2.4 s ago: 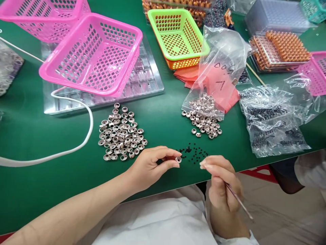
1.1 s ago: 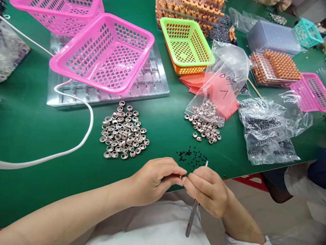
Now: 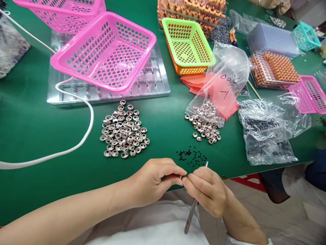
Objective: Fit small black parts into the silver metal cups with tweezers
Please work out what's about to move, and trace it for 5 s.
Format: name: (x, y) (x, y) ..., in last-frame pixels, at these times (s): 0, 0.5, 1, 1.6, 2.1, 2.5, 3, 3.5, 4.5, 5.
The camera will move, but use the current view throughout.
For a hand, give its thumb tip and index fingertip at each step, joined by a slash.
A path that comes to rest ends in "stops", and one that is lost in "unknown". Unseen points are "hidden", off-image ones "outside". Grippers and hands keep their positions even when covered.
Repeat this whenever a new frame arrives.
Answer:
metal tweezers: (196, 201) (195, 202) (206, 202) (206, 198) (241, 190) (229, 179) (218, 187) (217, 187) (215, 198) (216, 199)
silver metal cup: (182, 178) (182, 179) (183, 175) (184, 176) (183, 172) (182, 168) stops
left hand: (182, 179)/(188, 177) (181, 180)/(188, 179) (183, 178)/(185, 175) (183, 180)/(186, 176) (182, 176)/(184, 173) (181, 172)/(184, 169) stops
right hand: (193, 190)/(181, 185) (189, 189)/(181, 187) (193, 182)/(188, 179) (194, 183)/(189, 181) (242, 193)/(216, 174) (225, 179)/(220, 173) (203, 183)/(205, 181) (201, 183)/(202, 181) (200, 188)/(200, 186) (200, 188)/(203, 186)

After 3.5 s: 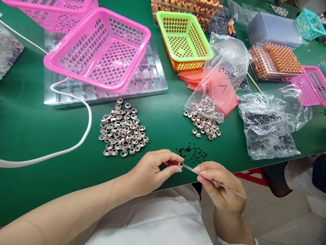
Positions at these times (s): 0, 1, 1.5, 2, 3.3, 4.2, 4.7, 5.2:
metal tweezers: (216, 182) (215, 193) (216, 194) hidden (199, 197) (199, 200) (199, 200) (197, 197)
silver metal cup: (181, 165) (181, 165) (181, 165) (183, 169) (183, 176) (184, 177) (183, 177) (182, 175)
left hand: (179, 167)/(183, 164) (179, 166)/(183, 164) (179, 167)/(183, 164) (182, 172)/(186, 168) (181, 176)/(187, 175) (182, 178)/(187, 178) stops

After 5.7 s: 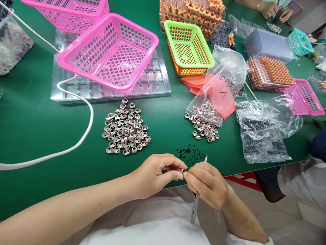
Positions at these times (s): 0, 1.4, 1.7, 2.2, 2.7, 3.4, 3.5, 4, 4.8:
metal tweezers: (198, 193) (190, 171) (195, 170) (191, 171) (233, 171) (220, 173) (221, 175) (216, 178) (216, 179)
silver metal cup: (183, 171) (178, 161) (178, 160) (174, 151) (176, 153) stops
left hand: (182, 174)/(186, 173) (174, 161)/(179, 163) (175, 160)/(180, 160) (174, 153)/(176, 150) (176, 155)/(178, 153) (177, 157)/(179, 156) stops
right hand: (191, 182)/(183, 177) (184, 164)/(180, 165) (189, 163)/(186, 163) (190, 165)/(182, 165) (249, 174)/(223, 161) (211, 172)/(211, 168) (210, 172)/(211, 168) (205, 173)/(206, 169) (204, 173)/(207, 169)

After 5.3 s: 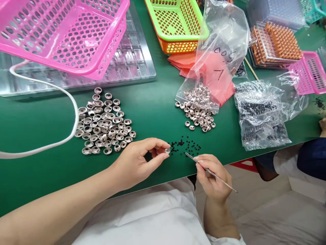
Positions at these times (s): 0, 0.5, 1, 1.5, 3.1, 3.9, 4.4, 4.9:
metal tweezers: (210, 172) (218, 175) (205, 181) (204, 184) hidden (191, 194) (189, 203) (189, 204)
silver metal cup: (167, 151) (169, 154) (170, 156) (171, 156) (173, 162) (174, 174) (174, 178) (174, 181)
left hand: (167, 153)/(169, 150) (167, 156)/(172, 154) (168, 159)/(172, 156) (168, 159)/(172, 155) (172, 164)/(175, 161) (174, 175)/(179, 174) (172, 178)/(178, 178) (171, 180)/(178, 183)
right hand: (198, 165)/(199, 164) (202, 167)/(207, 167) (190, 173)/(192, 172) (188, 174)/(188, 173) unknown

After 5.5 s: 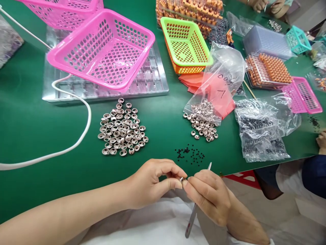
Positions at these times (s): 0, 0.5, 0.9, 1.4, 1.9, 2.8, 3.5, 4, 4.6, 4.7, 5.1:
metal tweezers: (197, 203) (195, 203) (197, 200) (197, 199) (197, 200) (194, 198) (192, 200) (190, 195) (189, 196) stops
left hand: (182, 182)/(186, 183) (181, 180)/(186, 181) (181, 179)/(186, 179) (181, 180)/(186, 180) (182, 181)/(186, 181) (180, 179)/(185, 179) (178, 179)/(184, 181) (175, 177)/(182, 179) (175, 177)/(179, 183) (176, 178)/(179, 184) (176, 178)/(182, 184)
right hand: (196, 194)/(184, 187) (195, 197)/(183, 190) (196, 192)/(184, 185) (193, 190)/(184, 185) (193, 193)/(185, 188) (192, 191)/(181, 185) (192, 193)/(179, 188) (189, 190)/(178, 184) (190, 193)/(178, 185) (191, 194)/(178, 186) (188, 191)/(177, 188)

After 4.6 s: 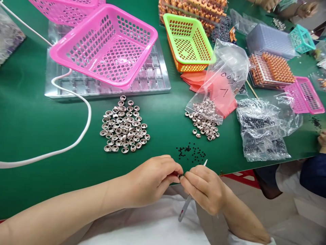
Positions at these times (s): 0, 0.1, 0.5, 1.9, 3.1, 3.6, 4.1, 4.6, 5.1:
metal tweezers: (191, 194) (191, 195) (191, 195) (195, 194) (191, 188) (212, 182) (225, 184) (265, 192) (230, 169)
silver metal cup: hidden hidden hidden hidden hidden hidden (195, 131) (186, 141) (182, 154)
left hand: (177, 175)/(180, 181) (177, 175)/(181, 181) (178, 176)/(183, 181) (179, 175)/(183, 179) (176, 175)/(181, 175) (133, 130)/(137, 127) (191, 134)/(197, 131) (186, 143)/(187, 142) (181, 156)/(185, 153)
right hand: (191, 190)/(179, 182) (192, 192)/(179, 184) (189, 189)/(179, 185) (190, 187)/(182, 182) (186, 179)/(181, 179) (204, 170)/(204, 169) (213, 171)/(217, 171) (260, 187)/(237, 170) (236, 171)/(224, 165)

